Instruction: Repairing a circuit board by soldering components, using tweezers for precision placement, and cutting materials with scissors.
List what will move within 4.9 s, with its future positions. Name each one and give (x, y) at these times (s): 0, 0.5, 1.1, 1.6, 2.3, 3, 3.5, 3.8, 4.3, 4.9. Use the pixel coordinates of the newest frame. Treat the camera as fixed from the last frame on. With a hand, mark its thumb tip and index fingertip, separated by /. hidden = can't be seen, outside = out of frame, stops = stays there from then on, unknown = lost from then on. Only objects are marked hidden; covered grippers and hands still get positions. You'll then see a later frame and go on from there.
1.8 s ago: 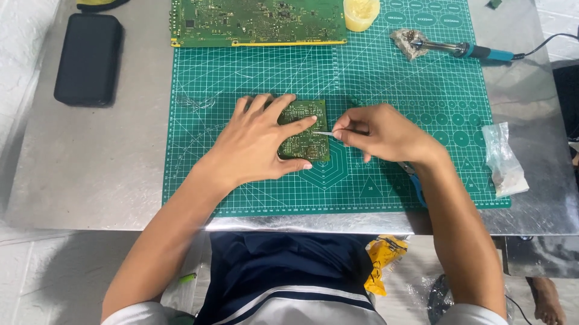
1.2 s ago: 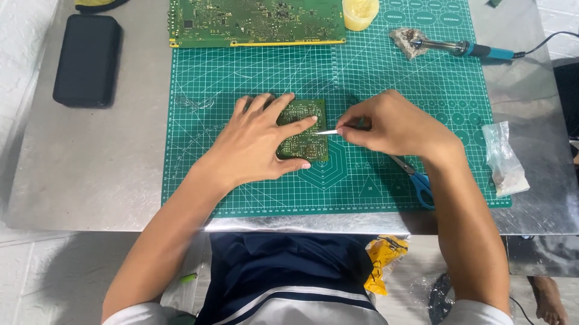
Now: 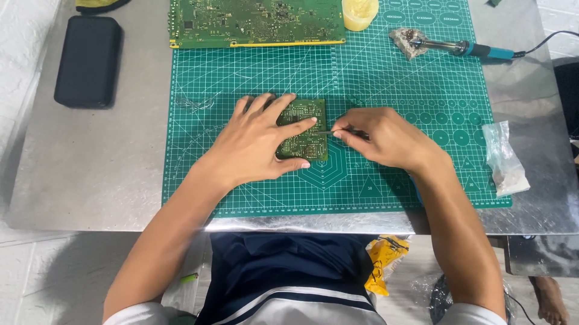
metal tweezers: (344, 132) (344, 132) (346, 132) (397, 112) (408, 116) (398, 123) stops
teal soldering iron: (470, 49) (470, 49) (470, 49) (470, 49) (470, 49) (470, 49) (507, 36) (488, 41) (422, 69) (404, 81)
thin solder wire: hidden hidden hidden hidden hidden (252, 80) (252, 80) (259, 88) (274, 104) (294, 127)
left hand: (306, 166)/(309, 126) (305, 167)/(308, 125) (305, 167)/(309, 125) (303, 170)/(318, 115) (310, 170)/(315, 123) (301, 180)/(323, 114) (281, 169)/(307, 106) (215, 104)/(210, 84) (230, 85)/(242, 68) (283, 138)/(290, 130)
right hand: (336, 128)/(335, 134) (337, 130)/(334, 134) (340, 130)/(337, 134) (394, 117)/(389, 114) (398, 110)/(396, 102) (506, 50)/(483, 78) (533, 27)/(528, 40) (502, 20)/(494, 35) (430, 45)/(420, 66) (407, 59)/(400, 78)

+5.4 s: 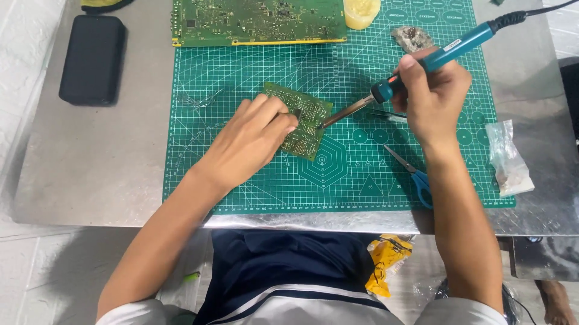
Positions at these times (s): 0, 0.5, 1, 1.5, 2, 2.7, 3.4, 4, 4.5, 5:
teal soldering iron: (400, 82) (391, 85) (390, 86) (391, 85) (389, 86) (388, 86) (388, 86) (396, 84) (424, 69) (417, 73)
left hand: (287, 125)/(289, 126) (290, 123)/(290, 126) (285, 122)/(291, 126) (288, 122)/(291, 127) (289, 124)/(291, 127) (289, 123)/(293, 126) (290, 125)/(295, 127) (293, 123)/(293, 124) (282, 123)/(299, 104) (299, 173)/(318, 112)
right hand: (407, 56)/(399, 76) (392, 63)/(387, 83) (393, 63)/(387, 82) (393, 62)/(388, 82) (391, 63)/(387, 81) (391, 63)/(387, 82) (393, 62)/(390, 81) (401, 60)/(396, 78) (431, 40)/(424, 64) (422, 47)/(416, 73)

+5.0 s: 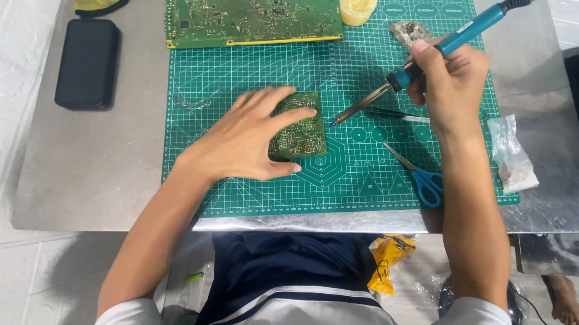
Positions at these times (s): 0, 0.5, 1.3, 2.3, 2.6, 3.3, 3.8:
teal soldering iron: (413, 70) (399, 76) (395, 77) stops
left hand: (297, 174)/(314, 112) (301, 170)/(307, 121) (301, 170)/(305, 121) (301, 171)/(307, 121) (301, 170)/(308, 121) (301, 171)/(307, 119) (301, 172)/(302, 110)
right hand: (419, 42)/(414, 69) (400, 50)/(398, 70) (394, 53)/(394, 74) (393, 53)/(392, 80) (392, 54)/(392, 76) stops

